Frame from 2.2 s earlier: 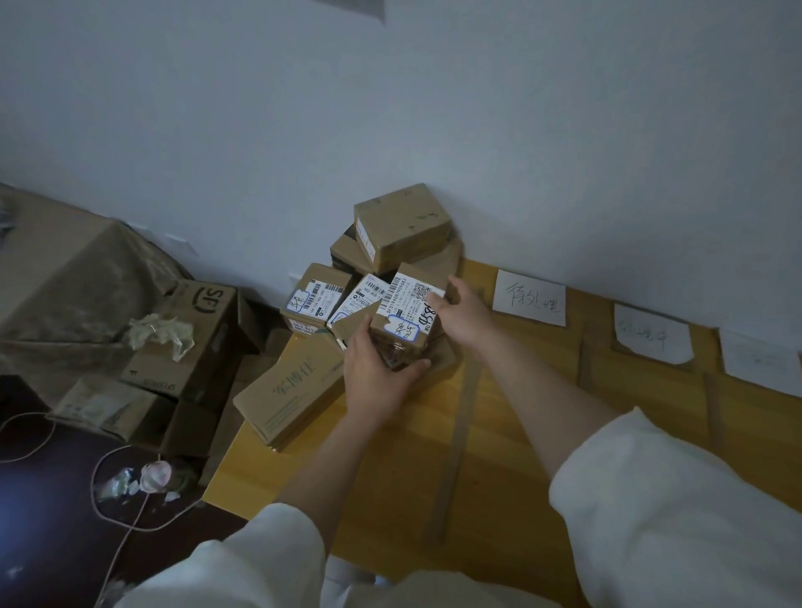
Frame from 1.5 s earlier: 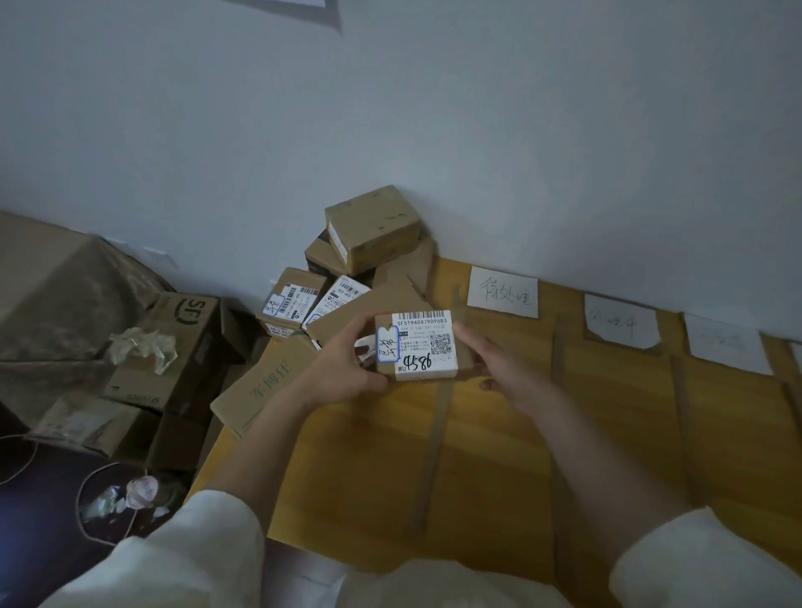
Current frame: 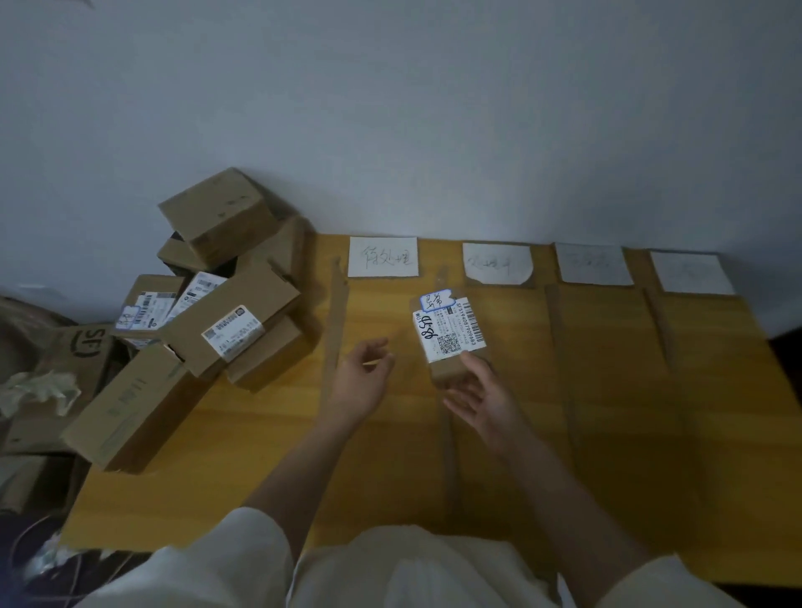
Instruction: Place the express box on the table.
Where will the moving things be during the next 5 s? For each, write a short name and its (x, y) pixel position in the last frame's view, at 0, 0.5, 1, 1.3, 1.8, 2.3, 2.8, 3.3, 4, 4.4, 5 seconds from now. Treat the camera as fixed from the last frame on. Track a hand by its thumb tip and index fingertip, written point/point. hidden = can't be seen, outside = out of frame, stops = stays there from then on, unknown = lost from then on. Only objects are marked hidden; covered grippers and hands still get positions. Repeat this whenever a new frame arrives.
small cardboard box with black handwriting on its label: (449, 340) (618, 348) (732, 350) (727, 326) (713, 315) stops
flat cardboard box: (229, 318) (229, 318) (229, 318) (229, 318) (229, 318) (229, 318) (229, 318) (229, 318) (248, 317) (247, 315) (268, 308)
left hand: (391, 353)/(389, 340) (537, 385)/(521, 365) (579, 397)/(555, 372) (573, 393)/(547, 369) (561, 390)/(535, 368) (561, 394)/(537, 372) (491, 393)/(487, 386) (335, 393)/(329, 384) (187, 384)/(171, 369) (191, 371)/(172, 351) (181, 353)/(172, 337)
right hand: (458, 360)/(460, 357) (656, 365)/(639, 370) (772, 347)/(748, 356) (755, 317)/(739, 335) (729, 306)/(714, 327) (707, 318)/(690, 331) (542, 368)/(557, 382) (389, 390)/(391, 394) (268, 298)/(292, 298) (274, 284)/(299, 279) (299, 291)/(288, 269)

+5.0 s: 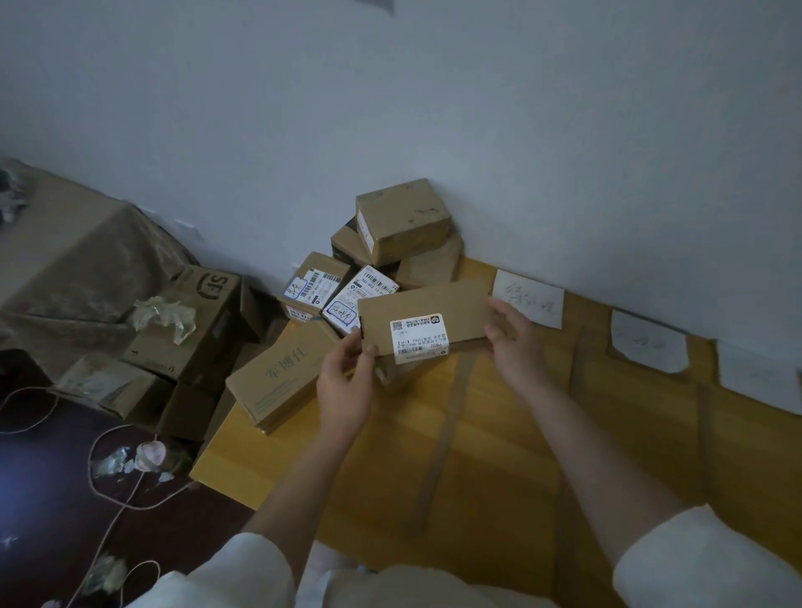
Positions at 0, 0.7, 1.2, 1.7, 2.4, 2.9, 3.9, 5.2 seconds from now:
flat cardboard box: (426, 321) (504, 339) (522, 350) (566, 382) (587, 410) (729, 482) (790, 450) (773, 439)
left hand: (368, 346)/(358, 327) (446, 379)/(437, 360) (487, 392)/(481, 374) (521, 394)/(495, 373) (541, 401)/(525, 381) (640, 455)/(616, 435) (685, 510)/(651, 478) (668, 505)/(652, 488)
right hand: (483, 320)/(478, 296) (562, 378)/(559, 379) (585, 383)/(568, 388) (553, 419)/(546, 409) (614, 443)/(605, 437) (770, 508)/(744, 504) outside/(800, 472) (727, 489)/(723, 498)

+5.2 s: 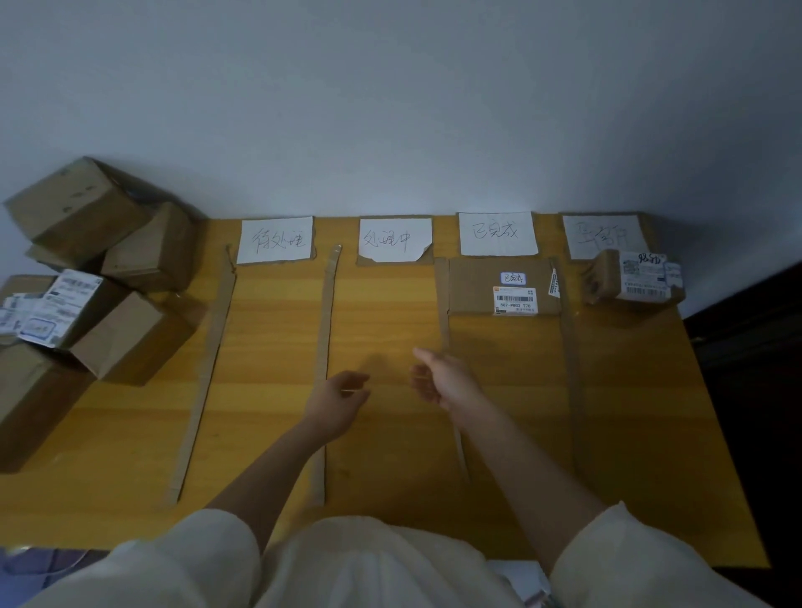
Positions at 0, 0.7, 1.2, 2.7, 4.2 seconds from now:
long cardboard box with red-printed tape: (35, 401) (35, 401) (35, 401) (20, 422) (156, 346)
left hand: (368, 385)/(368, 375) (172, 399)/(178, 393) (57, 439)/(62, 429) outside (30, 368)/(62, 371)
right hand: (413, 351)/(413, 360) (208, 387)/(215, 393) (29, 403)/(45, 382) outside (88, 415)/(136, 326)

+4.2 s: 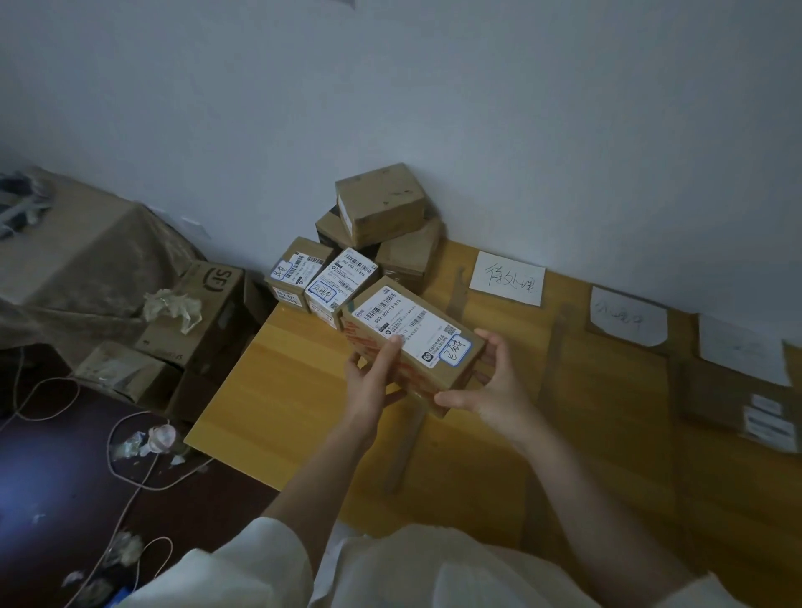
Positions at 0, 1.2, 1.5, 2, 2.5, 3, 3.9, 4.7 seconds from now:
long cardboard box with red-printed tape: (416, 343) (613, 409) (741, 466) outside (783, 404) (771, 399) stops
left hand: (401, 341)/(373, 344) (552, 389)/(545, 386) (599, 443)/(586, 427) (631, 472)/(609, 447) (627, 481)/(601, 452) (628, 483)/(604, 456) (395, 398)/(393, 389) (332, 395)/(317, 361)
right hand: (432, 401)/(471, 333) (649, 429)/(628, 428) (753, 484)/(736, 475) outside/(787, 434) outside/(776, 426) (763, 419)/(737, 429) (450, 387)/(457, 392) (381, 328)/(396, 282)

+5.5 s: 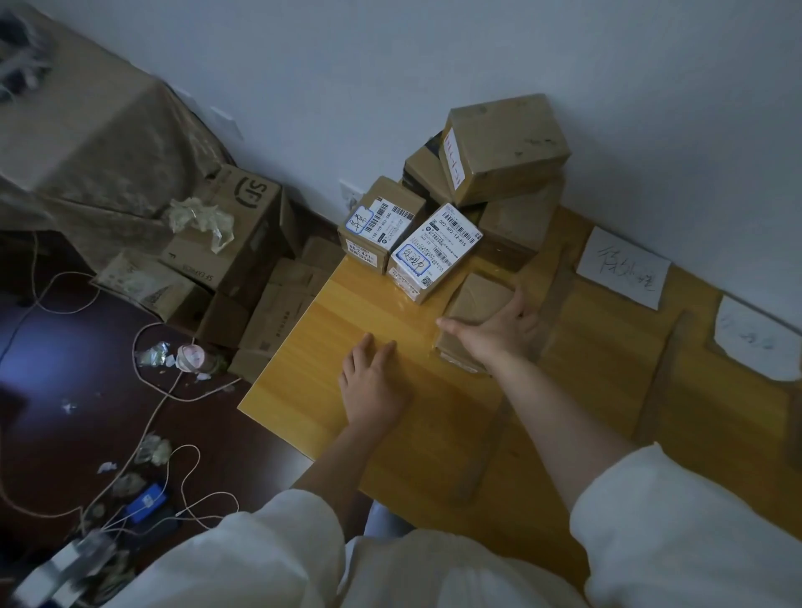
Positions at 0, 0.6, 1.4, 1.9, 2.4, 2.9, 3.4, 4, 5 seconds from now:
small cardboard box with a large white label: (476, 320) (478, 330) (542, 354) (575, 342) (560, 386) (586, 370) (624, 384) (772, 430) (788, 402)
left hand: (409, 388)/(392, 339) (405, 340)/(405, 332) (514, 355)/(516, 334) (574, 388)/(532, 366) (547, 362)/(542, 357) (594, 385)/(546, 355) (636, 398)/(595, 367) (650, 439)/(623, 410) (631, 458)/(599, 415)
right hand: (437, 321)/(519, 285) (496, 305)/(492, 313) (588, 357)/(565, 359) (587, 376)/(570, 361) (619, 383)/(594, 390) (631, 394)/(610, 394) (676, 403)/(634, 405) (784, 446)/(752, 452) (772, 430)/(744, 438)

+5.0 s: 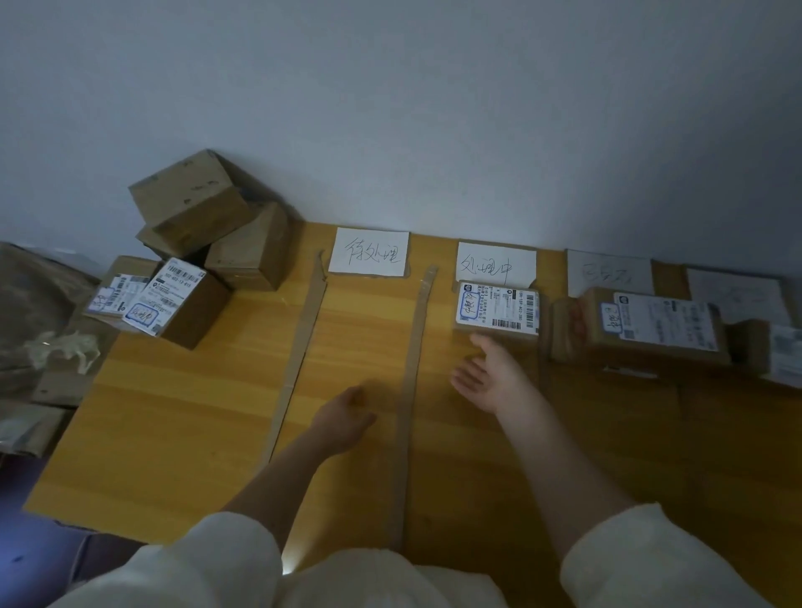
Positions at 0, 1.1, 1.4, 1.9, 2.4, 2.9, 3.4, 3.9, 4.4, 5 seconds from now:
cardboard box with yellow tape: (189, 201) (189, 201) (189, 201) (187, 197) (180, 195) (213, 268) (224, 329) (267, 317) (291, 323) (313, 357)
left hand: (375, 412)/(357, 385) (144, 353)/(145, 341) (115, 286)/(110, 270) (126, 220)/(122, 210) (113, 216)/(134, 216) (87, 273)/(142, 270) (108, 319)/(161, 319) (190, 337)/(221, 346) (232, 327)/(280, 359) (254, 368)/(278, 345)
right hand: (464, 338)/(463, 354) (192, 329)/(209, 331) (171, 243)/(216, 238) (194, 177)/(226, 179) (187, 181)/(209, 192) (227, 234)/(249, 261) (212, 320)/(255, 325) (204, 351)/(302, 274) (251, 390)/(317, 286) (320, 329)/(353, 315)

